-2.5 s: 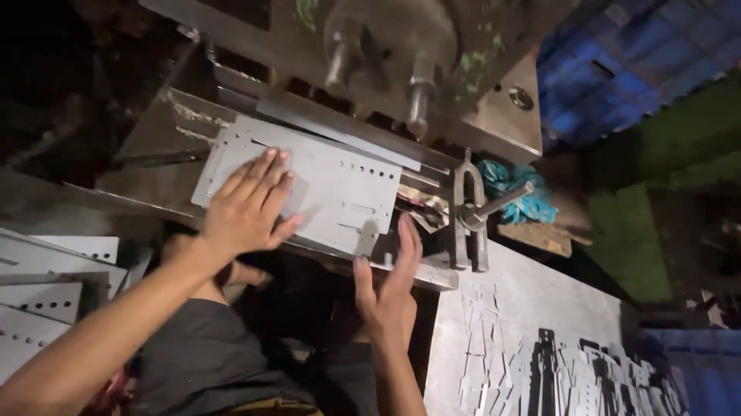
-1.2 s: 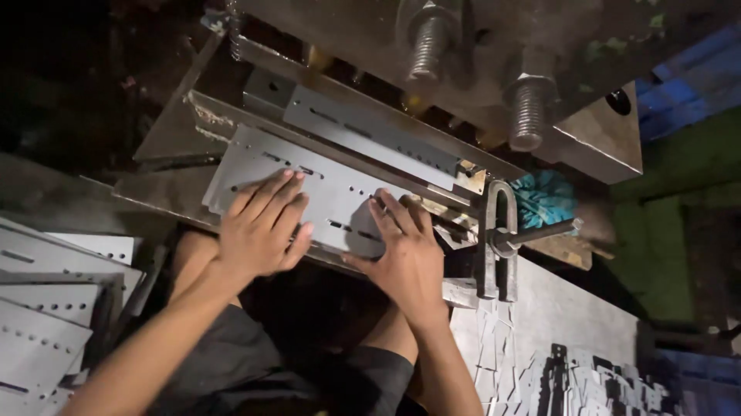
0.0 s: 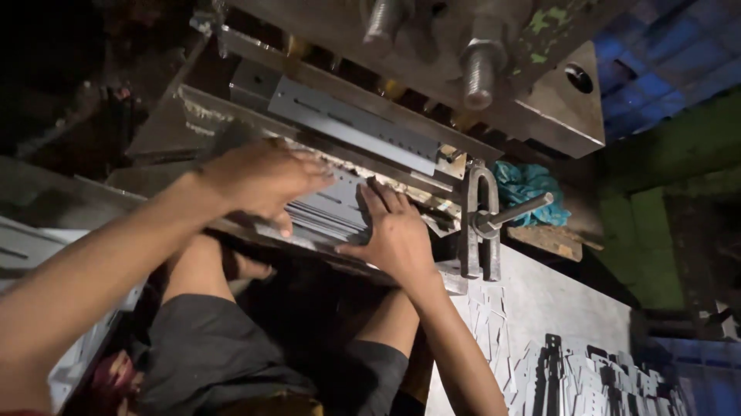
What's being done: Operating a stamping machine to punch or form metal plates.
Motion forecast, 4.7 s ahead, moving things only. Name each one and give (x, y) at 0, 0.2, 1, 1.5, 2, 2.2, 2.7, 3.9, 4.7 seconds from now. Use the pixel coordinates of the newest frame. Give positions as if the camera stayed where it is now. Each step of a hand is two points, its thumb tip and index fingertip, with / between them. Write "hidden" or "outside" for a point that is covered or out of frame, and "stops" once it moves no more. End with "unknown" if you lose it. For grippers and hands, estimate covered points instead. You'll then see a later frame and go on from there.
stack of perforated metal plates: (303, 199) (300, 191) (235, 172) (195, 155) (208, 193) (210, 153) stops
perforated grey metal plate: (353, 125) (353, 125) (353, 125) (353, 125) (353, 125) (353, 125) (353, 125) (392, 340) (218, 209)
perforated grey metal plate: hidden hidden hidden hidden (218, 152) (203, 158) (113, 174) (356, 118) (351, 126)
left hand: (286, 237)/(342, 175) (285, 246)/(318, 181) (249, 222)/(248, 163) (225, 196)/(202, 154) (205, 174)/(162, 176) (215, 165)/(229, 152) (147, 250)/(124, 236) (377, 313)/(401, 305) (175, 249)/(194, 206)
right hand: (343, 252)/(369, 184) (342, 254)/(366, 188) (300, 200)/(309, 187) (282, 182)/(290, 169) (330, 202)/(335, 184) (363, 242)/(357, 225) (386, 183)/(373, 175) (456, 320)/(412, 313) (389, 150)/(371, 152)

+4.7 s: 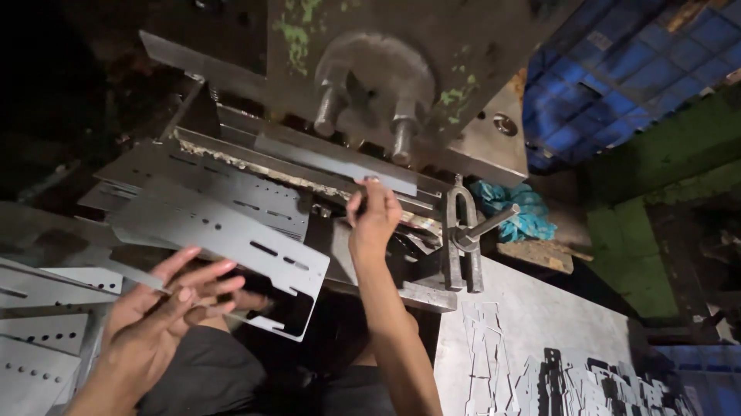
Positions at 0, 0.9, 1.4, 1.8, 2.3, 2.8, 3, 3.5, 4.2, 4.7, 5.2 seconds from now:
perforated grey metal plate: (220, 248) (329, 165) (358, 189) (363, 365) (506, 374) (506, 374) (506, 374) hidden hidden hidden hidden
perforated grey metal plate: (336, 164) (352, 343) (271, 231) (336, 160) (336, 164) (336, 164) (339, 174) (397, 361) (516, 372) stops
perforated grey metal plate: hidden hidden hidden hidden (203, 206) (165, 230) (153, 237) (339, 160) (335, 175) (350, 207) (341, 354)
perforated grey metal plate: hidden hidden hidden hidden hidden hidden hidden hidden (222, 211) (175, 232) (336, 163)
left hand: (182, 289)/(198, 248) (349, 293)/(368, 299) (245, 231)/(259, 209) (322, 162)/(328, 181) (235, 235)/(250, 198) unknown
right hand: (373, 181)/(357, 184) (422, 351)/(409, 335) (416, 217)/(396, 221) (452, 383)/(431, 383) outside (370, 227)/(359, 222) (386, 192)/(370, 192) (471, 395)/(447, 397) (409, 359)/(402, 347) (410, 244)/(395, 267) (415, 372)/(403, 381)

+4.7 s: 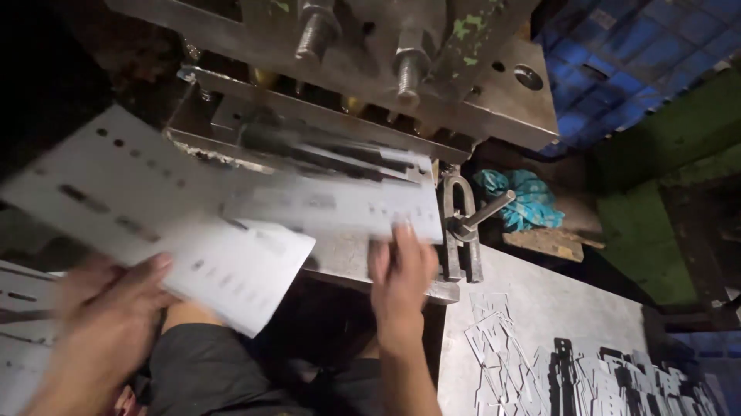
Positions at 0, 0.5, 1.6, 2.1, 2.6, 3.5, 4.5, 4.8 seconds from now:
perforated grey metal plate: (336, 191) (333, 341) (311, 143) (332, 144) (332, 144) (494, 369) (503, 352) hidden
perforated grey metal plate: (156, 220) (323, 146) (318, 273) (328, 339) (329, 297) (323, 130) (324, 163) (523, 342)
left hand: (159, 262)/(164, 259) (327, 147)/(338, 173) (274, 160)/(285, 158) (331, 151)/(339, 172) (284, 261)/(314, 241) (304, 173)/(302, 167) (218, 215)/(225, 191) (215, 180)/(229, 165)
right hand: (399, 228)/(383, 251) (409, 358)/(397, 366) (400, 285)/(387, 302) (408, 348)/(395, 365) (390, 205)/(372, 203) outside/(655, 382) (382, 215)/(364, 224) outside/(509, 411)

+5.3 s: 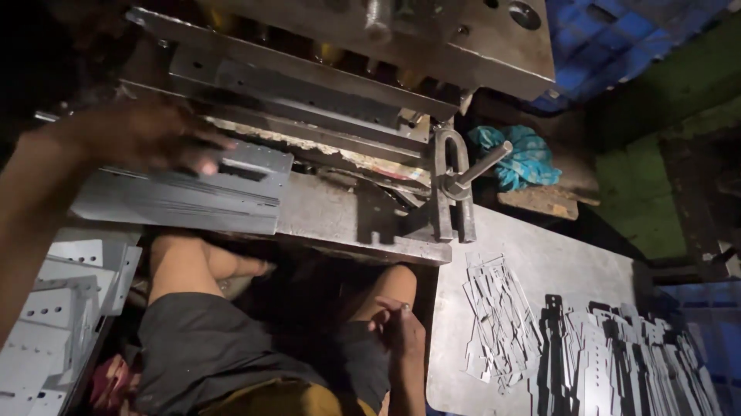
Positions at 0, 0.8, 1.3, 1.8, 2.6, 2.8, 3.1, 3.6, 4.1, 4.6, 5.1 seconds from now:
perforated grey metal plate: (168, 153) (271, 293) (320, 314) (266, 287) (304, 95) (304, 95) (304, 95) (304, 95) (304, 95) (314, 266) (335, 294)
perforated grey metal plate: (168, 148) (280, 292) (328, 311) (306, 289) (374, 318) (364, 289) (306, 289) (159, 221) (189, 163) (296, 97) (311, 95)
left hand: (216, 165)/(226, 146) (238, 294)/(236, 291) (289, 333)/(299, 312) (255, 310)/(258, 281) (309, 131)/(325, 141) (326, 276)/(345, 256) (265, 313)/(283, 288) (151, 275)/(156, 258) (190, 208)/(193, 203) (289, 116)/(296, 117) (351, 216)/(370, 229)
right hand: (413, 307)/(383, 301) (321, 310)/(320, 290) (341, 306)/(334, 285) (334, 294)/(320, 275) (395, 328)/(385, 307) (389, 305)/(383, 288) (380, 286)/(362, 271) (351, 125)/(335, 134) (361, 152)/(342, 158) (388, 277)/(374, 292) (417, 303)/(396, 288)

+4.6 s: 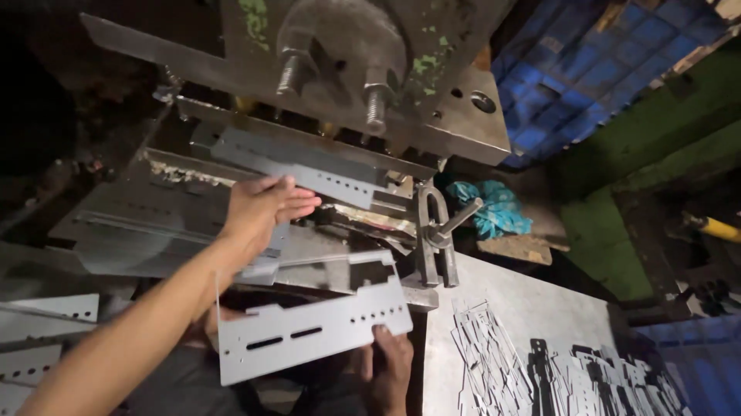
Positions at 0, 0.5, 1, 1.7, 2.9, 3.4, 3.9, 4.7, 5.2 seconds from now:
perforated grey metal plate: (313, 320) (330, 346) (296, 324) (298, 163) (299, 174) (378, 339) (487, 370) hidden hidden
perforated grey metal plate: (295, 169) (308, 166) (308, 166) (319, 332) (224, 254) (298, 162) (301, 179) (441, 338) (495, 339)
perforated grey metal plate: hidden hidden hidden hidden hidden hidden (171, 224) (111, 234) (300, 164)
left hand: (287, 183)/(293, 183) (345, 271)/(361, 282) (252, 321)/(281, 287) (282, 169)/(288, 180) (167, 276)/(189, 244) (285, 168)/(297, 183) (215, 239)/(222, 222) (120, 288)/(123, 280) (290, 169)/(294, 177)
right hand: (379, 328)/(366, 342) (407, 352)/(385, 338) (363, 265)/(349, 268) (385, 341)/(370, 343) (359, 191)/(341, 199) (455, 410)/(468, 400) (461, 411)/(438, 398) (479, 353)/(483, 360) (418, 378)/(405, 375)

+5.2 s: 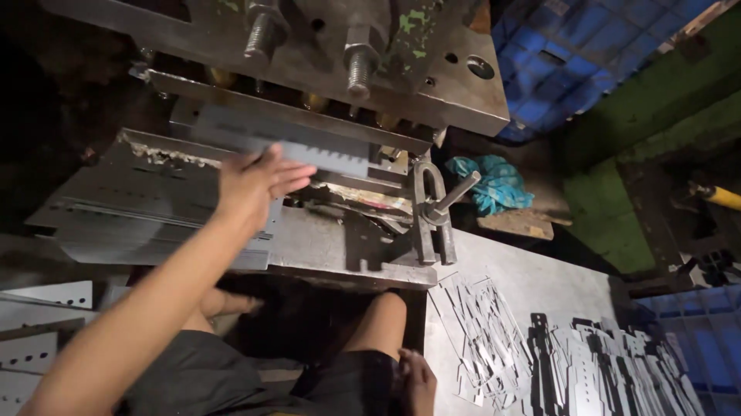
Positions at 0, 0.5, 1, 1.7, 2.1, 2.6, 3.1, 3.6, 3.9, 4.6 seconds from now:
perforated grey metal plate: (281, 141) (286, 140) (286, 140) (283, 308) (307, 322) (300, 333) (303, 295) (250, 149) (299, 139) (292, 142)
perforated grey metal plate: hidden (158, 194) (154, 189) (277, 137) (289, 149) (284, 138) (284, 138) (297, 223) (327, 316) (288, 289)
left hand: (271, 147)/(276, 155) (239, 233)/(247, 203) (154, 231)/(157, 208) (276, 164)/(290, 174) (281, 162)/(290, 174) (311, 243)/(328, 263) (252, 285)/(279, 263) (199, 186)/(220, 172) (279, 142)/(293, 158) (246, 286)/(272, 263)
right hand: (416, 354)/(403, 352) (406, 320)/(389, 320) (352, 285)/(341, 285) (372, 313)/(367, 296) (385, 336)/(368, 343) (383, 334)/(367, 324) (369, 249)/(356, 253) (372, 234)/(357, 256) (393, 324)/(374, 337) (363, 256)/(350, 259)

